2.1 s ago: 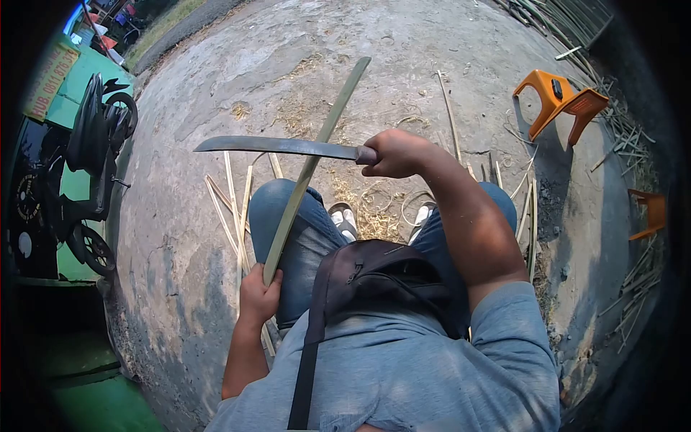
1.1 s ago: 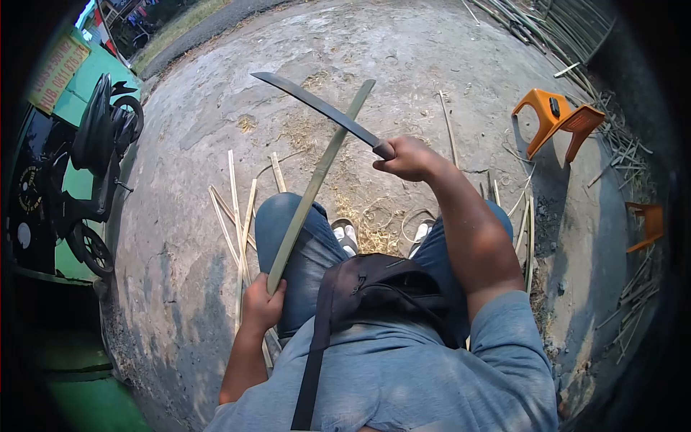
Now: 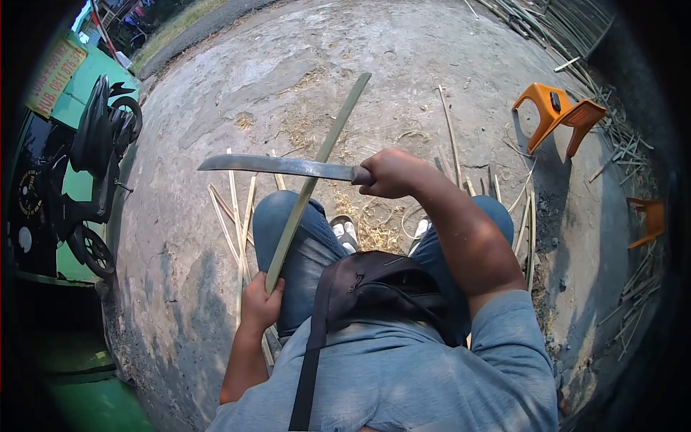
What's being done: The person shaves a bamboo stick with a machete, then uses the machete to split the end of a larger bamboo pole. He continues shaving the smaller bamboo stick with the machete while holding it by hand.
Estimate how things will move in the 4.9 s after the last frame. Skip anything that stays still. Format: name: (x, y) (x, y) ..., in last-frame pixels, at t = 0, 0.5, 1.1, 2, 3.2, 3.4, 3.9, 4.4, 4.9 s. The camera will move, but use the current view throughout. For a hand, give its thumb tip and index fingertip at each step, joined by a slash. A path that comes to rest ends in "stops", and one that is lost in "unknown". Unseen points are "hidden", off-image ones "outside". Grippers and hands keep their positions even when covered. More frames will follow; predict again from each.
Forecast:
machete: (288, 166) (298, 144) (295, 146) (294, 147) (293, 148) (292, 149) (291, 148) (291, 148) (298, 137)
right hand: (365, 192)/(366, 182) (370, 181)/(377, 171) (369, 183)/(373, 173) (369, 185)/(372, 173) (370, 184)/(370, 173) (368, 183)/(369, 173) (368, 184)/(369, 174) (369, 182)/(369, 172) (368, 179)/(373, 169)

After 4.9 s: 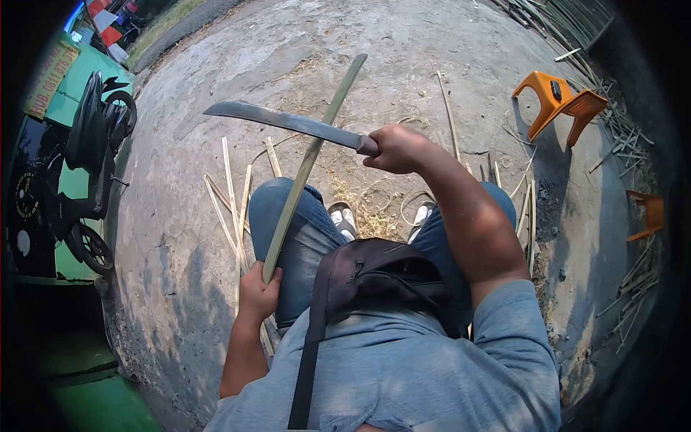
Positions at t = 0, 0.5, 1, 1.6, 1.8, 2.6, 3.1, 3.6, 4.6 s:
machete: (294, 122) (302, 116) (279, 160) (278, 167) (278, 166) (298, 118) stops
right hand: (367, 164)/(372, 154) (370, 161)/(374, 152) (360, 183)/(361, 171) (361, 188)/(360, 176) (359, 186)/(361, 173) (368, 168)/(375, 156) (368, 167)/(372, 155) unknown

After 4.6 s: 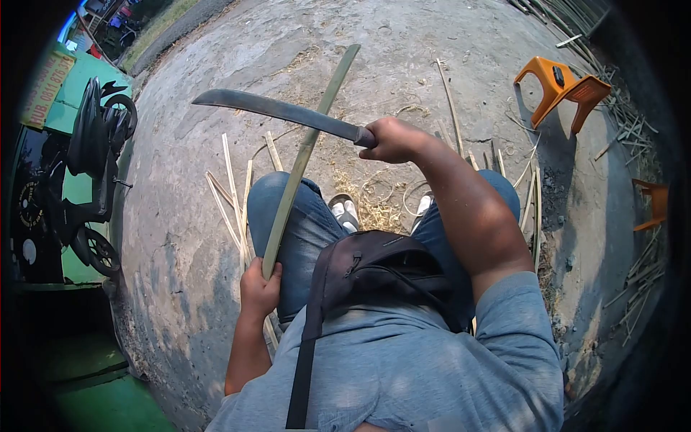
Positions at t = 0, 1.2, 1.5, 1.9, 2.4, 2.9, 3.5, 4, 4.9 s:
machete: (288, 111) (280, 128) (284, 115) (271, 155) (269, 162) (269, 174) (281, 124) (268, 173) (271, 180)
right hand: (364, 156)/(365, 146) (365, 153)/(366, 147) (369, 150)/(368, 140) (363, 169)/(360, 160) (358, 179)/(356, 166) (359, 186)/(355, 174) (361, 162)/(363, 150) (355, 178)/(361, 163) (360, 173)/(359, 164)

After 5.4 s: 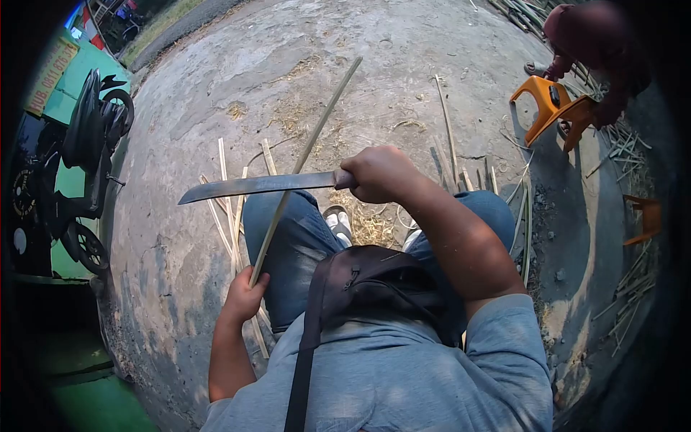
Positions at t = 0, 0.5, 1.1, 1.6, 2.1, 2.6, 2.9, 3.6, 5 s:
machete: (266, 184) (270, 191) (268, 200) (286, 136) (310, 97) (293, 119) (276, 163) (267, 200) (277, 172)
right hand: (359, 183)/(353, 178) (357, 187)/(355, 181) (361, 194)/(354, 190) (370, 171)/(365, 163) (369, 150)/(372, 143) (367, 161)/(366, 153) (359, 186)/(359, 178) (357, 188)/(353, 183) (374, 176)/(371, 171)

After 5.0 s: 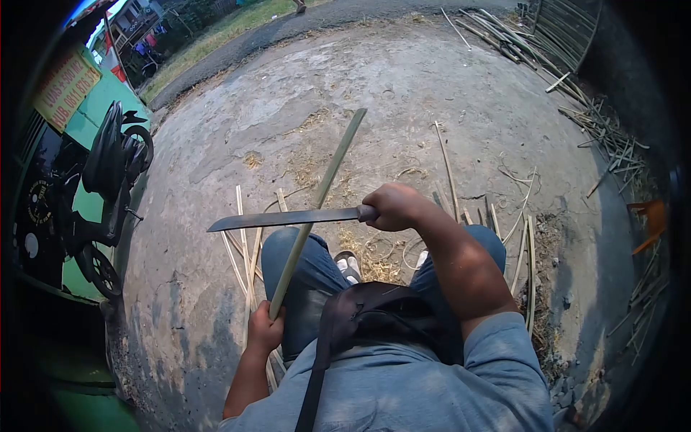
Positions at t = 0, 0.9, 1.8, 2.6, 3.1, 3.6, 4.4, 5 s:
machete: (292, 217) (318, 166) (286, 236) (289, 220) (286, 221) (323, 151) (292, 194) (313, 160)
right hand: (374, 219)/(371, 215) (377, 203)/(375, 199) (360, 235)/(357, 229) (365, 223)/(361, 217) (364, 228)/(360, 222) (376, 198)/(374, 191) (365, 220)/(364, 214) (366, 206)/(370, 198)

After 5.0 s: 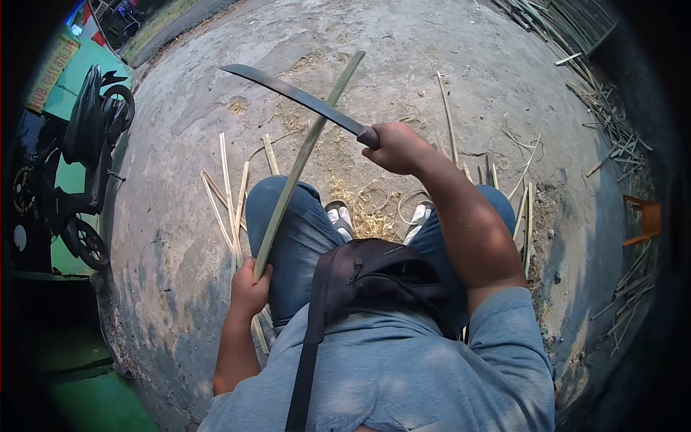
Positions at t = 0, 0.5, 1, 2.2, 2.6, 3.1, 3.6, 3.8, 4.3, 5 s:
machete: (306, 99) (308, 96) (275, 161) (273, 177) (316, 92) (274, 171) (283, 140) (273, 172) (288, 125) (304, 103)
right hand: (366, 153)/(371, 145) (375, 148)/(378, 141) (359, 173)/(364, 165) (361, 183)/(357, 177) (374, 145)/(377, 138) (359, 177)/(358, 168) (363, 169)/(362, 161) (357, 180)/(357, 170) (364, 163)/(365, 157) (370, 151)/(375, 145)

